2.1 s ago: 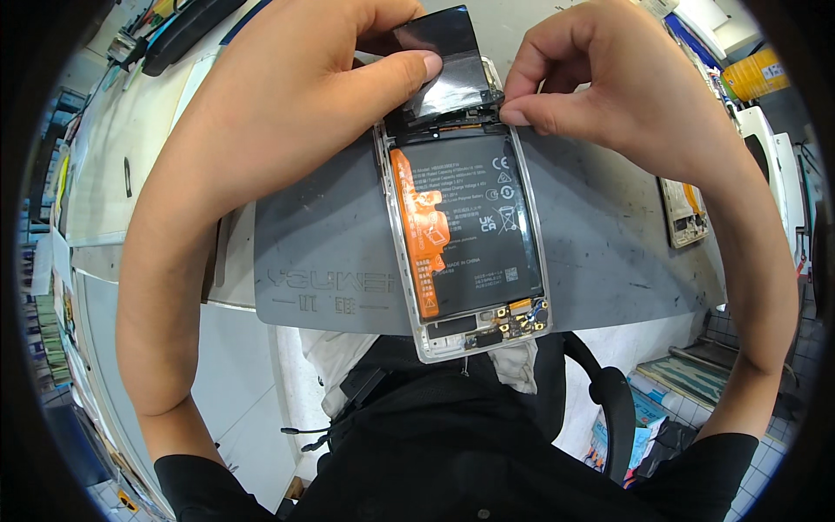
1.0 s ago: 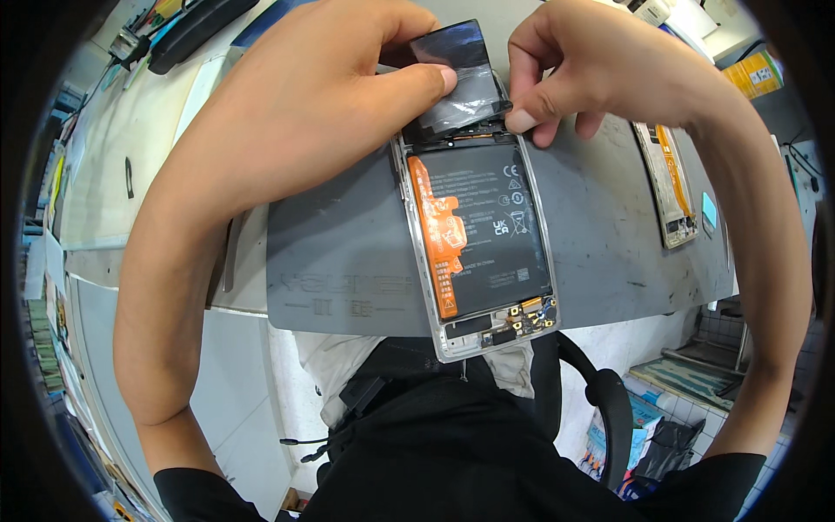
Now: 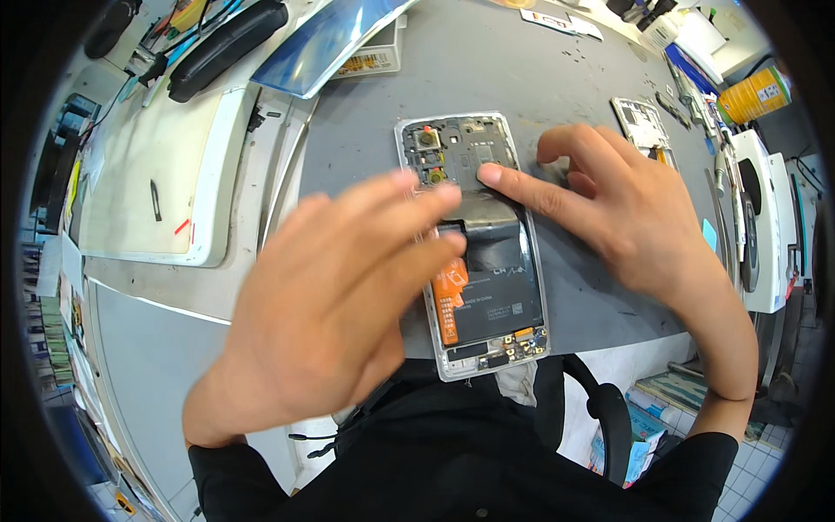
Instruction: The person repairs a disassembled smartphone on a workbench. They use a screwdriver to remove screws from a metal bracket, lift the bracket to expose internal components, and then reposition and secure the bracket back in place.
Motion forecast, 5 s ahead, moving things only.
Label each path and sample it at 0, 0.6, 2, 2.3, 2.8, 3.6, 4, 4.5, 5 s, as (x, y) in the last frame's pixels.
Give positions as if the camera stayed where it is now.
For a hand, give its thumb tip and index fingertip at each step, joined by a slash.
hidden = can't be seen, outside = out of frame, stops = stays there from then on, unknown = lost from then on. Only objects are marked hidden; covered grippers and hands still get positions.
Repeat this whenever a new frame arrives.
open smartphone body with orange battery tab: (472, 251) (466, 242) (547, 237) stops
black motherboard bracket with graphite film: (470, 181) (464, 185) (552, 176) stops
gray precision screwdriver: hidden hidden (723, 169) (723, 169) (720, 174) (651, 53) (641, 54) (647, 56) (671, 55)
left hand: (357, 292)/(441, 236) (433, 312)/(450, 278) (349, 286)/(360, 189) (342, 285)/(353, 182) (411, 367)/(413, 196) (444, 314)/(448, 92) (499, 127)/(520, 44) (488, 97)/(489, 72) (576, 67)/(576, 55)
right hand: (567, 197)/(482, 170) (526, 218)/(475, 173) (648, 298)/(635, 266) (732, 245)/(734, 223) (715, 186)/(711, 171) (643, 50)/(648, 27) (630, 57)/(640, 27) (636, 60)/(646, 28) (651, 54)/(667, 16)

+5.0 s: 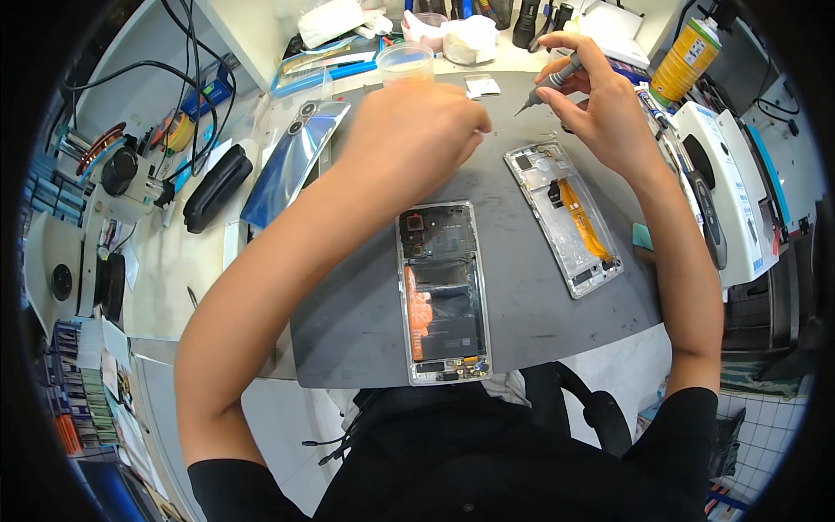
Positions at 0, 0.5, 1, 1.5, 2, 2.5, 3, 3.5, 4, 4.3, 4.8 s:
gray precision screwdriver: (551, 85) (569, 72) (559, 88) (547, 128) (552, 160) (575, 138) (568, 116) (575, 100) (583, 83) (573, 80) (569, 79)
left hand: (465, 140)/(466, 127) (472, 126)/(466, 123) (419, 119)/(398, 120) (437, 184)/(414, 172) (452, 202)/(423, 185) (499, 187)/(472, 167) (514, 148)/(490, 132) (526, 123)/(512, 113) (532, 108)/(519, 116) (529, 103)/(521, 109) (532, 93)/(530, 97)
right hand: (536, 91)/(540, 44) (553, 84)/(562, 37) (546, 100)/(560, 38) (544, 148)/(573, 35) (539, 185)/(566, 67) (607, 138)/(607, 99) (567, 131)/(576, 87) unknown

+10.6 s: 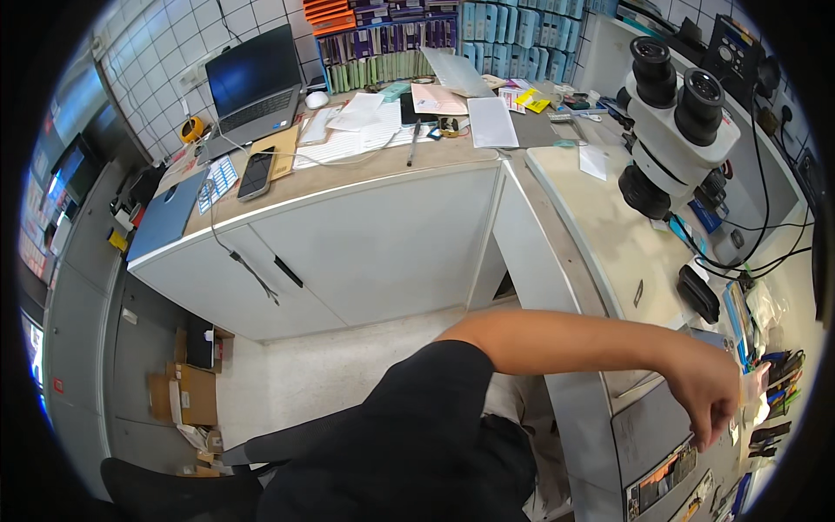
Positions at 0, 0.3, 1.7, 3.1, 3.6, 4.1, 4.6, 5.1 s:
left hand: (693, 451)/(693, 443) (708, 481)/(712, 475) (666, 471)/(674, 467) (661, 474)/(669, 472) (657, 477)/(667, 472) (658, 475)/(668, 473) (660, 474)/(669, 472) (654, 478)/(666, 474)

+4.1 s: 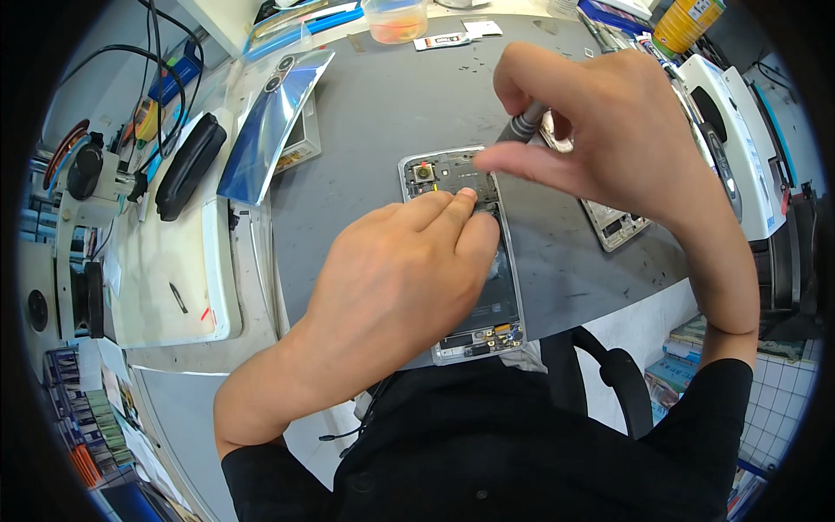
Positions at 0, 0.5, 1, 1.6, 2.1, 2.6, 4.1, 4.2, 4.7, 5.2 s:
gray precision screwdriver: (522, 128) (533, 100) (531, 108) (503, 117) (504, 108) (512, 126) (511, 155) (514, 164) (517, 149) (539, 106)
tiny screw: hidden (480, 142) (480, 151) (480, 154) (479, 152) (478, 148) (484, 156) (483, 163) (480, 153) hidden
left hand: (460, 251)/(460, 236) (460, 249)/(458, 234) (466, 254)/(461, 240) (465, 253)/(463, 238) (461, 259)/(460, 251) (459, 261)/(451, 270) (481, 267)/(461, 274) (481, 267)/(461, 274) (478, 266)/(463, 260) (418, 190)/(420, 170)
right hand: (510, 148)/(504, 102) (518, 118)/(508, 75) (523, 121)/(514, 87) (502, 143)/(484, 92) (489, 140)/(485, 83) (518, 154)/(508, 107) (523, 189)/(548, 152) (532, 197)/(556, 159) (542, 179)/(516, 122) (552, 150)/(524, 52)

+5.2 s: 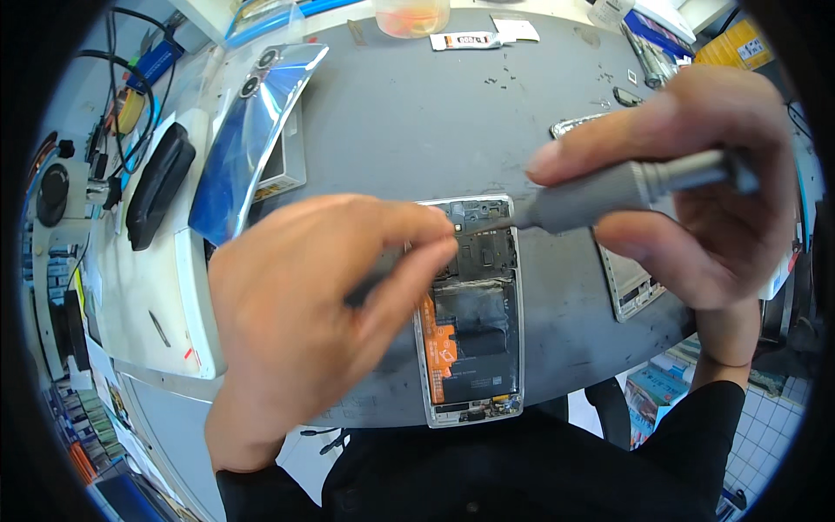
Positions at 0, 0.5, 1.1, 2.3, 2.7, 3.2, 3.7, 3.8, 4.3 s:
gray precision screwdriver: (608, 194) (613, 174) (609, 183) (514, 192) (524, 177) (531, 181) (551, 173) (547, 171) (534, 184)
tiny screw: (458, 235) (468, 210) (465, 207) (470, 222) (471, 221) (470, 227) hidden hidden hidden
left hand: (423, 250)/(428, 231) (447, 215)/(439, 205) (450, 213)/(430, 201) (412, 166)/(405, 141) (384, 167)/(400, 143) (383, 175)/(403, 148) (400, 179)/(414, 150) stops
right hand: (604, 243)/(615, 120) (601, 209)/(648, 118) (575, 216)/(624, 131) (535, 209)/(479, 174) (539, 215)/(500, 144) (526, 201)/(502, 153) (543, 184)/(528, 150) (542, 181)/(527, 147) (551, 190)/(502, 165)

